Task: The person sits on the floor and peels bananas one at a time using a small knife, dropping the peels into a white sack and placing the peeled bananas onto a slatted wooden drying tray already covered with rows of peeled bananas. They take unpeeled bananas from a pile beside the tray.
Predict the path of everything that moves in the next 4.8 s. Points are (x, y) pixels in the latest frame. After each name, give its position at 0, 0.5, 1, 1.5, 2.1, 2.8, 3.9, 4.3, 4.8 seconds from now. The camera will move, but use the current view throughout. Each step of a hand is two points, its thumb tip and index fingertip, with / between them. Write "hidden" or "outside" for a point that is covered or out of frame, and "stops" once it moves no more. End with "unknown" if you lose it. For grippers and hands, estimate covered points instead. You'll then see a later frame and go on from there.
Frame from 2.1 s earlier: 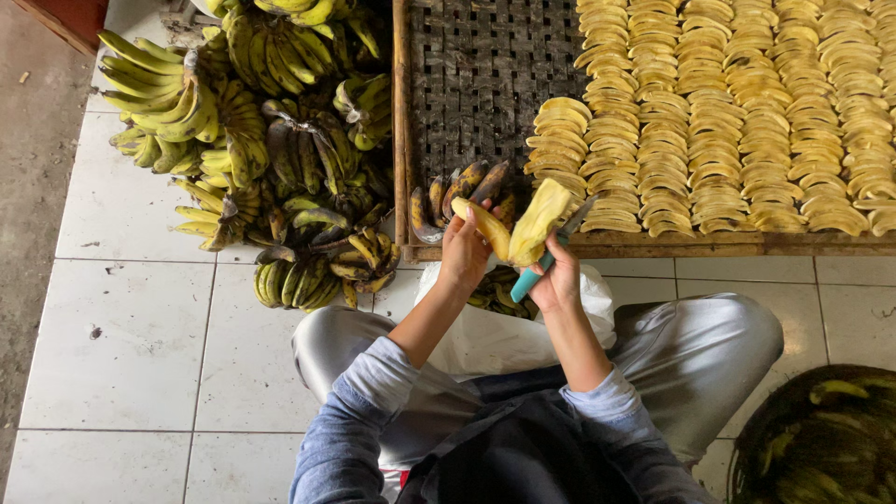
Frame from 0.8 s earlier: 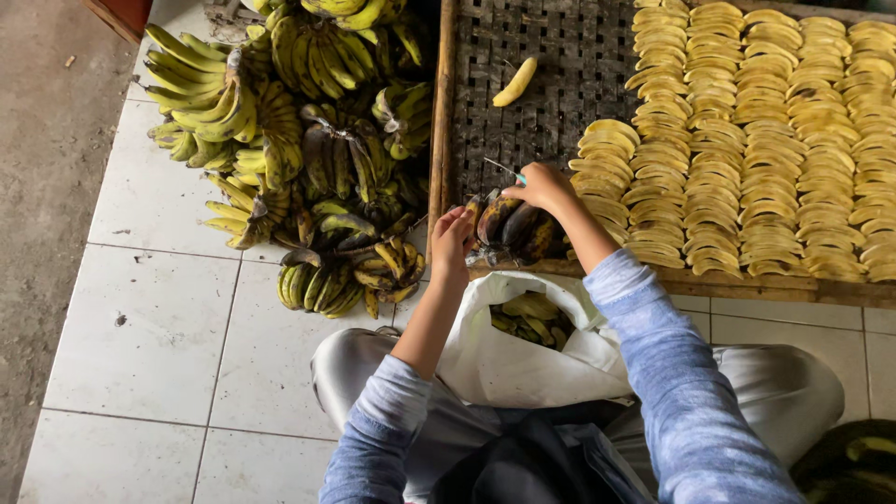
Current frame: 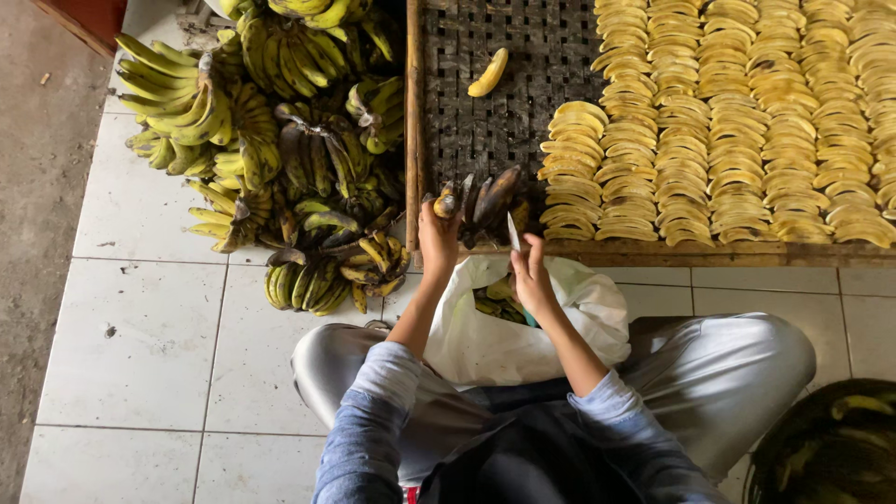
small knife with teal handle: (517, 249) (502, 243) (486, 244) (514, 221) (534, 244) (555, 262) (536, 252) (540, 255) (552, 247)
ripe banana: (445, 204) (453, 213) (451, 211) (481, 214) (515, 250) (520, 255) (502, 244) stops
left hand: (459, 210)/(443, 198) (462, 220)/(448, 199) (457, 222)/(449, 198) (500, 233)/(486, 210) (517, 273)/(512, 242) (508, 254)/(520, 231) (501, 243)/(508, 238) (501, 238)/(506, 229) (490, 228)/(507, 218)
right hand: (513, 251)/(519, 239) (485, 228)/(476, 226) (465, 221)/(458, 230) (517, 234)/(524, 204) (543, 254)/(548, 230) (563, 248)/(562, 273) (529, 248)/(533, 245) (529, 255)/(534, 245) (532, 245)/(526, 243)

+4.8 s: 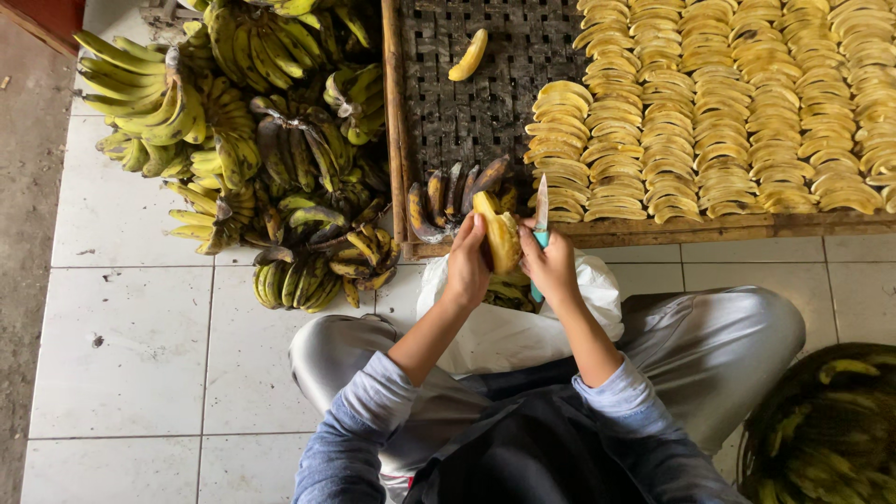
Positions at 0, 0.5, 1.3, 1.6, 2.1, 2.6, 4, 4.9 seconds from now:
small knife with teal handle: (540, 231) (547, 243) (561, 234) (569, 262) (508, 231) hidden hidden hidden
ripe banana: (494, 231) (504, 238) (504, 236) (457, 215) (462, 99) stops
ripe banana: hidden hidden hidden hidden hidden hidden (475, 191) (436, 147)
bunch of dark overripe bananas: (455, 195) (455, 195) (455, 195) (455, 195) (455, 195) (468, 196) (473, 198) (485, 176)
banana peel: hidden (518, 230) (535, 217) (544, 275) hidden hidden hidden hidden
left hand: (477, 216)/(493, 204) (514, 241)/(512, 211) (507, 216)/(516, 205) (458, 192)/(458, 194) (508, 160)/(476, 142) (499, 191)/(478, 165) (490, 188)/(477, 172) (456, 135)/(432, 130)
right hand: (521, 230)/(515, 228) (541, 229)/(549, 247) (564, 223)/(556, 225) (549, 271)/(546, 274) (522, 244)/(518, 233) (501, 231)/(492, 224) (492, 232)/(488, 205) (485, 243)/(485, 214)

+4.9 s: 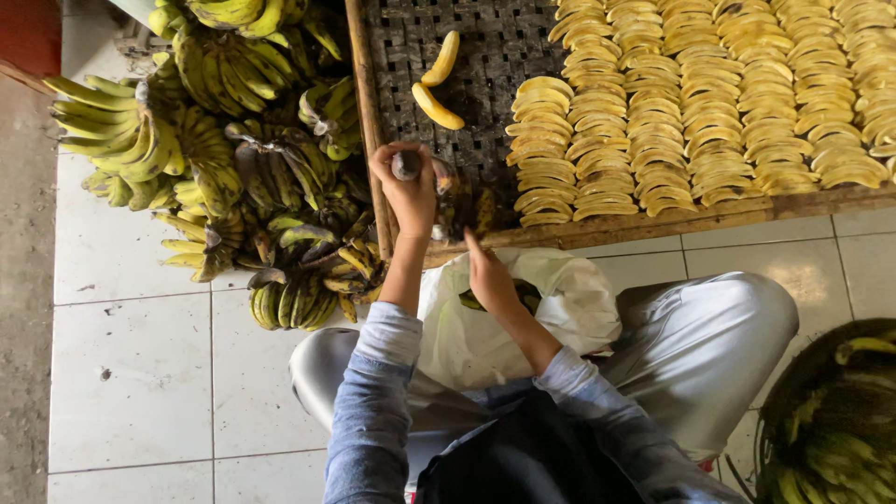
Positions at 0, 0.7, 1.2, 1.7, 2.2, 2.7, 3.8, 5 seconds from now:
small knife with teal handle: hidden (468, 209) (467, 201) (487, 203) (488, 208) (489, 210) (497, 250) (500, 239)
ripe banana: (406, 165) (418, 208) (437, 204) (445, 206) (431, 207) (382, 164) (445, 234) (454, 225)
bunch of dark overripe bananas: (448, 200) (443, 198) (439, 195) (446, 194) (445, 200) (441, 208) (428, 203) (428, 203)
left hand: (426, 150)/(400, 148) (414, 198)/(411, 201) (450, 222)/(439, 179) (465, 220)/(449, 190) (447, 215)/(434, 194) (371, 168)/(353, 140) (412, 209)/(427, 176) (437, 205)/(449, 196)
right hand: (469, 255)/(467, 226) (448, 220)/(461, 200) (447, 211)/(472, 218) (468, 208)/(478, 200) (469, 210)/(480, 203) (468, 208)/(486, 218) (479, 245)/(483, 241) (483, 233)/(491, 230)

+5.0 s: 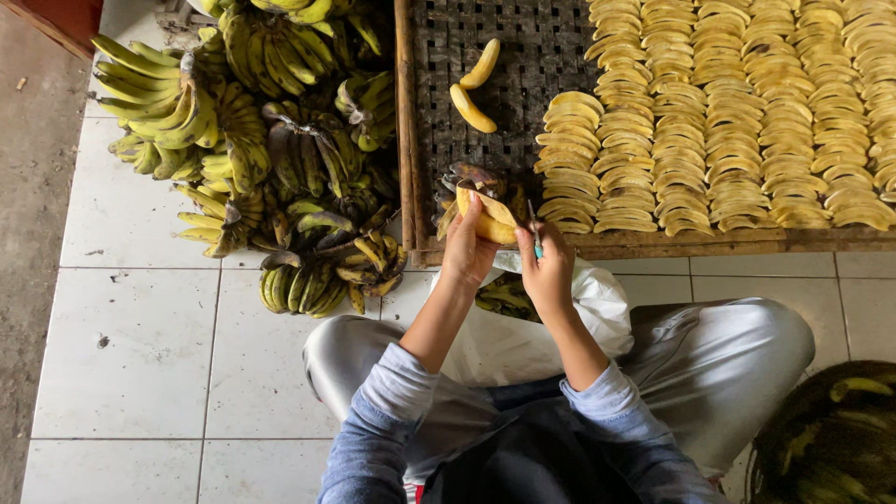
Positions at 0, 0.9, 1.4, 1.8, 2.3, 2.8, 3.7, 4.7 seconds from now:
small knife with teal handle: (536, 237) (599, 217) (533, 261) (523, 267) (509, 269) hidden hidden (570, 224)
ripe banana: (486, 221) (495, 235) (486, 225) (488, 223) (493, 230) (502, 231) (515, 226) (513, 213)
banana peel: (496, 209) (539, 205) hidden hidden hidden hidden hidden hidden
left hand: (472, 200)/(484, 193) (512, 214)/(507, 181) (448, 189)/(479, 179) (453, 188)/(472, 173) (467, 197)/(485, 188) (480, 193)/(497, 188) (501, 191)/(512, 188) (507, 174)/(541, 169)
right hand: (520, 228)/(527, 227) (575, 208)/(573, 205) (531, 274)/(520, 258) (527, 278)/(530, 251) (521, 282)/(512, 250) (520, 266)/(522, 238) (530, 229)/(529, 197) (575, 186)/(548, 212)

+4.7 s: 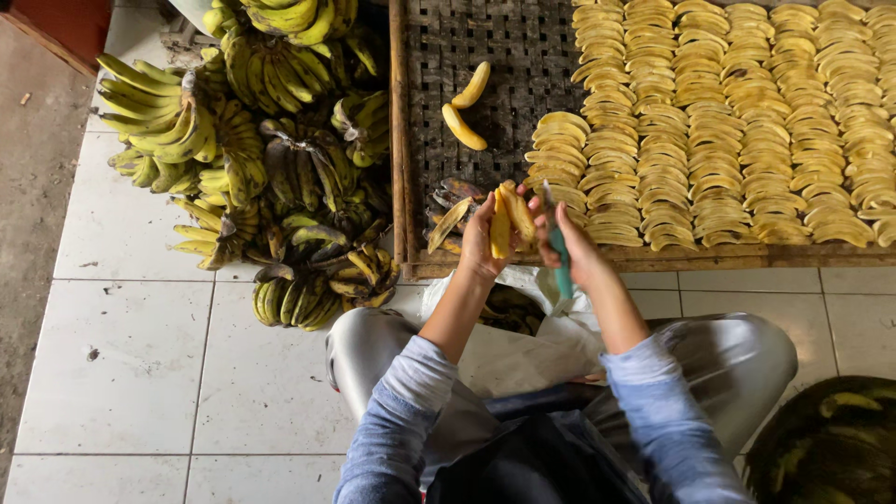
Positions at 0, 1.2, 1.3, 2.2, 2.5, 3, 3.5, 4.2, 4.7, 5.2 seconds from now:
small knife with teal handle: (556, 238) (589, 94) (592, 95) (559, 67) (532, 79) (562, 74) (518, 128) (591, 67) (600, 72) (527, 144)
ripe banana: (500, 227) (535, 112) (531, 112) (472, 197) (475, 197) (476, 185) (493, 158) (556, 81) (561, 87) (559, 92)
banana slice: (518, 211) (553, 94) (558, 92) (537, 93) (530, 100) (551, 106) stops
left hand: (494, 190)/(526, 184) (532, 63)/(541, 66) (533, 54)/(544, 62) (478, 155)/(488, 154) (480, 155)/(488, 154) (474, 147)/(466, 139) (476, 137)/(481, 132) (474, 133)/(487, 131) (468, 136)/(476, 134) (479, 167)/(482, 156)
right hand: (559, 201)/(535, 226) (557, 77)/(551, 77) (555, 83)/(561, 84) (546, 74)/(551, 68) (520, 93)/(525, 87) (539, 78)/(540, 86) (491, 134)/(495, 133) (559, 55)/(570, 50) (574, 67)/(584, 66) (511, 155)/(514, 157)

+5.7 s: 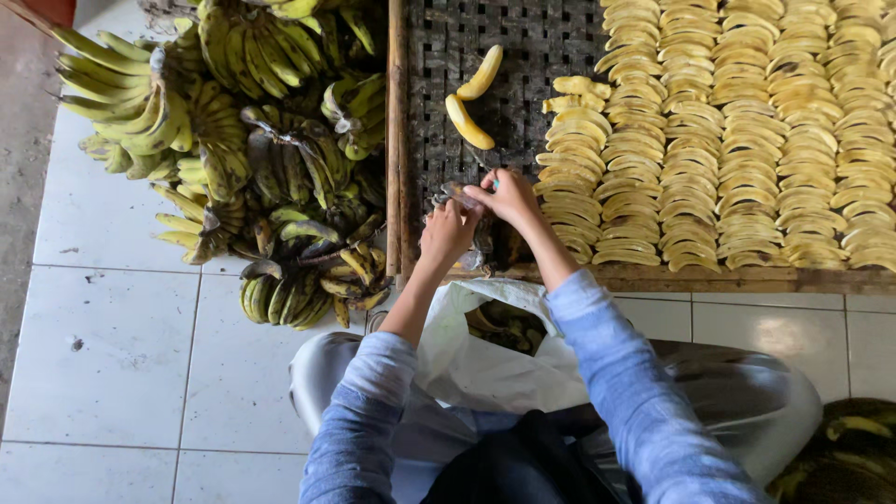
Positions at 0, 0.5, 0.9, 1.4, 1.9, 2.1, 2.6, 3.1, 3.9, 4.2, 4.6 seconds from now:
small knife with teal handle: (491, 176) (489, 173) (556, 184) (526, 240) (541, 248) (521, 267) (532, 227) (498, 220) (537, 229) (522, 247) (618, 291)
ripe banana: (466, 199) (486, 188) (518, 189) (509, 209) (522, 211) (493, 185) (439, 171) (443, 191) (495, 220) (462, 211) (448, 217)
bunch of dark overripe bananas: (473, 235) (468, 237) (471, 243) (466, 249) (432, 307) stops
banana peel: hidden hidden hidden hidden hidden hidden hidden hidden hidden (499, 219) (538, 276)
left hand: (484, 206)/(461, 206) (501, 212)/(500, 204) (502, 219)/(506, 213) (496, 228)/(495, 206) (530, 228)/(533, 201) (505, 193)/(497, 176) (417, 150)/(434, 155) (438, 188)/(450, 182) (497, 233)/(489, 210) (463, 203)/(471, 194) (429, 195)/(438, 198)
right hand: (453, 184)/(480, 181) (461, 172)/(480, 151) (517, 159)/(521, 165) (519, 160)/(496, 181) (547, 174)/(519, 191) (507, 203)/(503, 213) (501, 216)/(504, 209) (463, 213)/(470, 195) (525, 201)/(516, 206) (522, 215)/(511, 216) (594, 279)/(591, 274)

